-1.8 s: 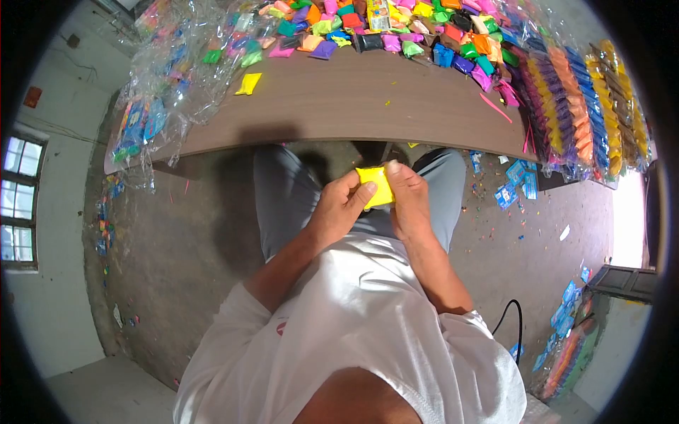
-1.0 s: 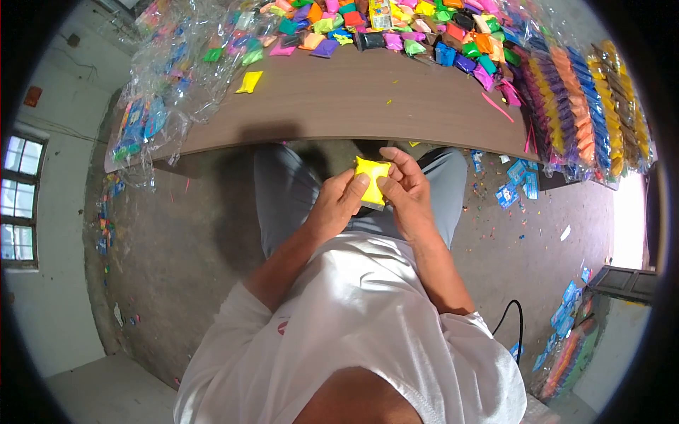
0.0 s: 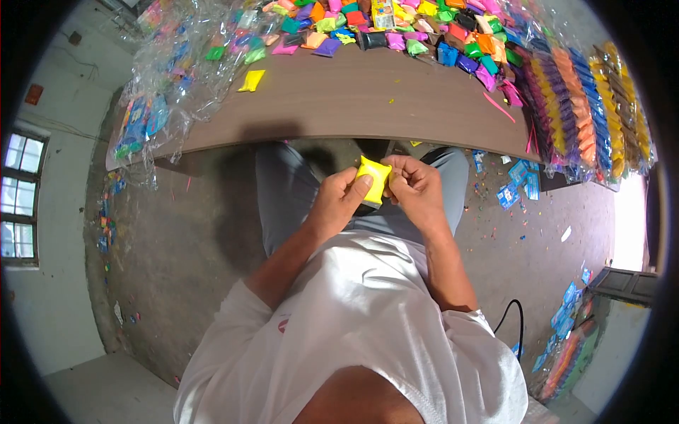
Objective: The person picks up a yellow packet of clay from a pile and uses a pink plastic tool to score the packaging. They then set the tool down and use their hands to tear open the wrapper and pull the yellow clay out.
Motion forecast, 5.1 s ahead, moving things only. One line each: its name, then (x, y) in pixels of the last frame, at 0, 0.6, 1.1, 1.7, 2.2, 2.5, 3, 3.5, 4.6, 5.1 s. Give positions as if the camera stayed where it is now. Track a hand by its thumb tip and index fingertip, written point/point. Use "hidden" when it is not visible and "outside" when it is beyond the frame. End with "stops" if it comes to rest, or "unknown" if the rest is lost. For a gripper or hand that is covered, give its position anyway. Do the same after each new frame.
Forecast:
yellow clay packet: (373, 180) (375, 185) (380, 192) (381, 182) (374, 172) (372, 172) (376, 179) (361, 168) (360, 167) (379, 166)
left hand: (368, 180)/(363, 192) (371, 183)/(364, 196) (380, 190)/(367, 199) (373, 180)/(365, 196) (361, 169)/(360, 185) (362, 169)/(361, 186) (372, 180)/(374, 196) (358, 165)/(369, 184) stops
right hand: (387, 175)/(382, 168) (392, 168)/(390, 169) (384, 173)/(380, 174) (405, 156)/(393, 166) (380, 188)/(377, 195) (381, 184)/(379, 191) (385, 171)/(385, 185) (383, 178)/(377, 182) (378, 181)/(378, 160) (398, 164)/(386, 170)

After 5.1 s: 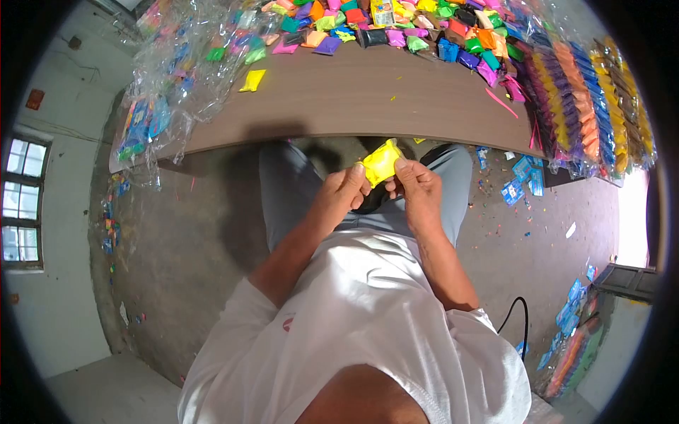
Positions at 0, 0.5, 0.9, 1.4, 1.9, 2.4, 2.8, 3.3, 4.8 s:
yellow clay packet: (381, 163) (378, 172) (375, 169) (379, 173) (370, 176) stops
left hand: (357, 163)/(367, 192) (369, 171)/(368, 194) (362, 168)/(370, 184) (367, 173)/(370, 192) (364, 166)/(370, 182) (362, 164)/(370, 181) (361, 167)/(367, 183) (365, 167)/(370, 182) (367, 168)/(367, 186)
right hand: (400, 161)/(388, 167) (398, 162)/(384, 168) (412, 163)/(386, 165) (402, 167)/(389, 165) (397, 171)/(383, 176) (396, 167)/(386, 176) (388, 181)/(381, 186) (390, 175)/(386, 178) (412, 175)/(409, 184)

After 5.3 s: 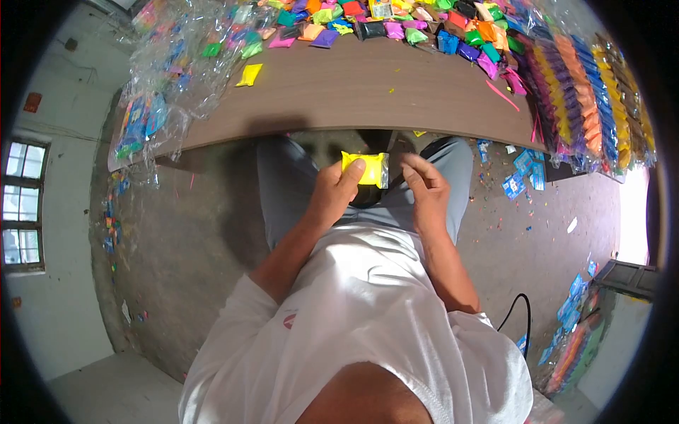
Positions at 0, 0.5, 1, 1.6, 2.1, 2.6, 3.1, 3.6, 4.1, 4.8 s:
right hand: (414, 162)/(408, 160) (380, 187)/(386, 169) (384, 182)/(394, 161) (386, 180)/(388, 168) (399, 165)/(390, 171) (395, 162)/(389, 162) (391, 176)/(385, 173) (377, 190)/(383, 178) (378, 193)/(386, 193) (434, 157)/(433, 148)

